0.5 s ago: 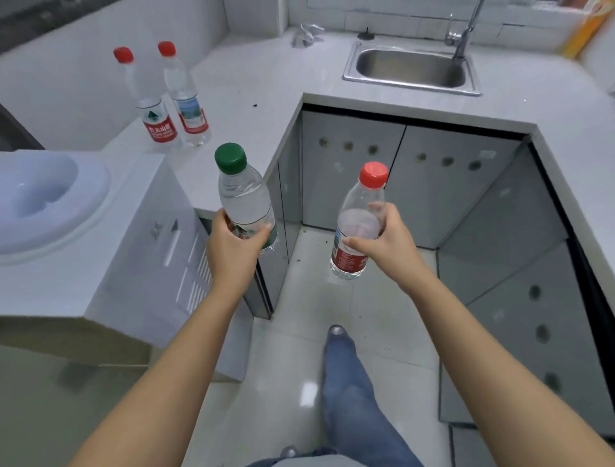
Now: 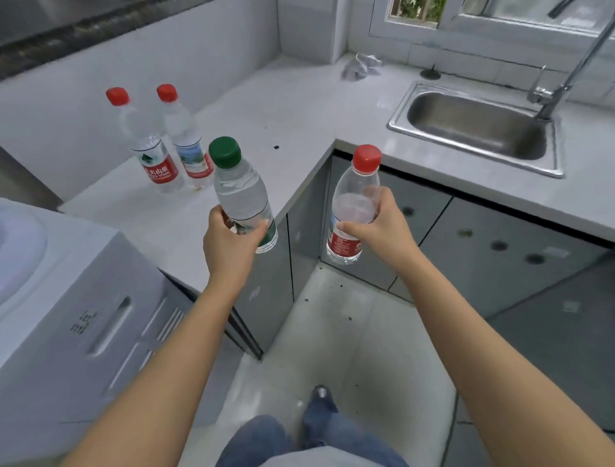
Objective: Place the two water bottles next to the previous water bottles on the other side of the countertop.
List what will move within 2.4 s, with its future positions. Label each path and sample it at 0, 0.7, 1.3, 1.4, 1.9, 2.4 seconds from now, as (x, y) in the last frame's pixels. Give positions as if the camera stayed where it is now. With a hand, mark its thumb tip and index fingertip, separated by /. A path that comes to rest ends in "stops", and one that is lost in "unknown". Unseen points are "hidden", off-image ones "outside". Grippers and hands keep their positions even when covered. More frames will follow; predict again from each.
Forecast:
green-capped water bottle: (243, 196) (171, 175) (153, 168) (151, 167) (161, 164) (160, 163)
red-capped water bottle: (353, 207) (268, 158) (219, 153) (219, 150) (225, 138) (223, 136)
left hand: (267, 218)/(236, 204) (197, 193)/(165, 187) (175, 180)/(149, 179) (175, 178)/(150, 179) (184, 173)/(155, 173) (182, 173)/(154, 172)
right hand: (339, 222)/(361, 191) (257, 173)/(273, 143) (210, 166)/(224, 139) (211, 164)/(225, 137) (216, 150)/(231, 124) (214, 148)/(231, 121)

